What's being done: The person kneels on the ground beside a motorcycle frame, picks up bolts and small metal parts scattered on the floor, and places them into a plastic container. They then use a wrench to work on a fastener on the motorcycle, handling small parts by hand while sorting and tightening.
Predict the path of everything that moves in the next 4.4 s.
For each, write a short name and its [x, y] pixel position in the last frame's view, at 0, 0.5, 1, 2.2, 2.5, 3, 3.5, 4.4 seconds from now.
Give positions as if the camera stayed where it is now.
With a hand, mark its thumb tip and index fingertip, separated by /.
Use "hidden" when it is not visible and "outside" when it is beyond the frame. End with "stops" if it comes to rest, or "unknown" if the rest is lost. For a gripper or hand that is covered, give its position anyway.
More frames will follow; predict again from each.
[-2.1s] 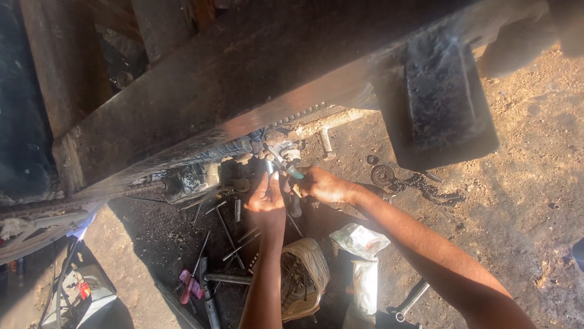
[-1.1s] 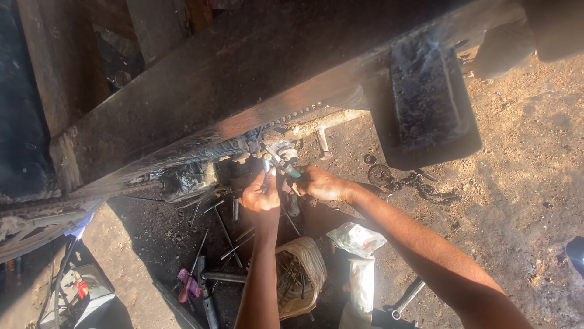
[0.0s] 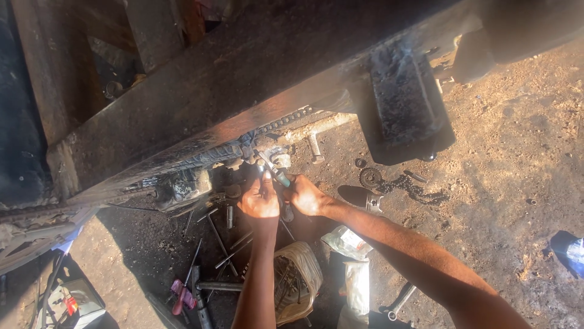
right hand: [287, 193]/[283, 193] [281, 189]/[283, 177] [280, 190]/[284, 196] [285, 195]/[280, 181] [283, 195]/[278, 186] [279, 198]/[277, 188] [285, 193]/[282, 191] [283, 192]/[286, 198]

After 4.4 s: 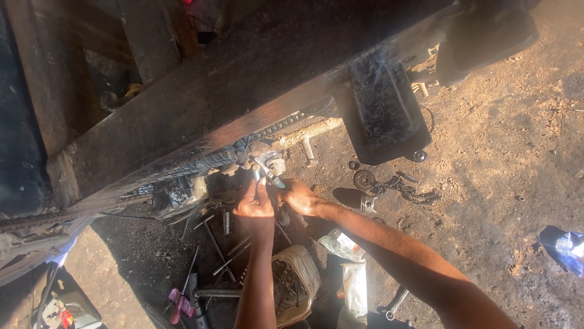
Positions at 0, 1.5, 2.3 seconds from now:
pliers with yellow-green handles: [276, 182] [295, 192] [341, 182]
left hand: [263, 182]/[254, 179] [267, 182]/[255, 180] [274, 188]/[266, 180]
right hand: [278, 195]/[281, 201] [305, 204]/[303, 206] [338, 180]/[348, 185]

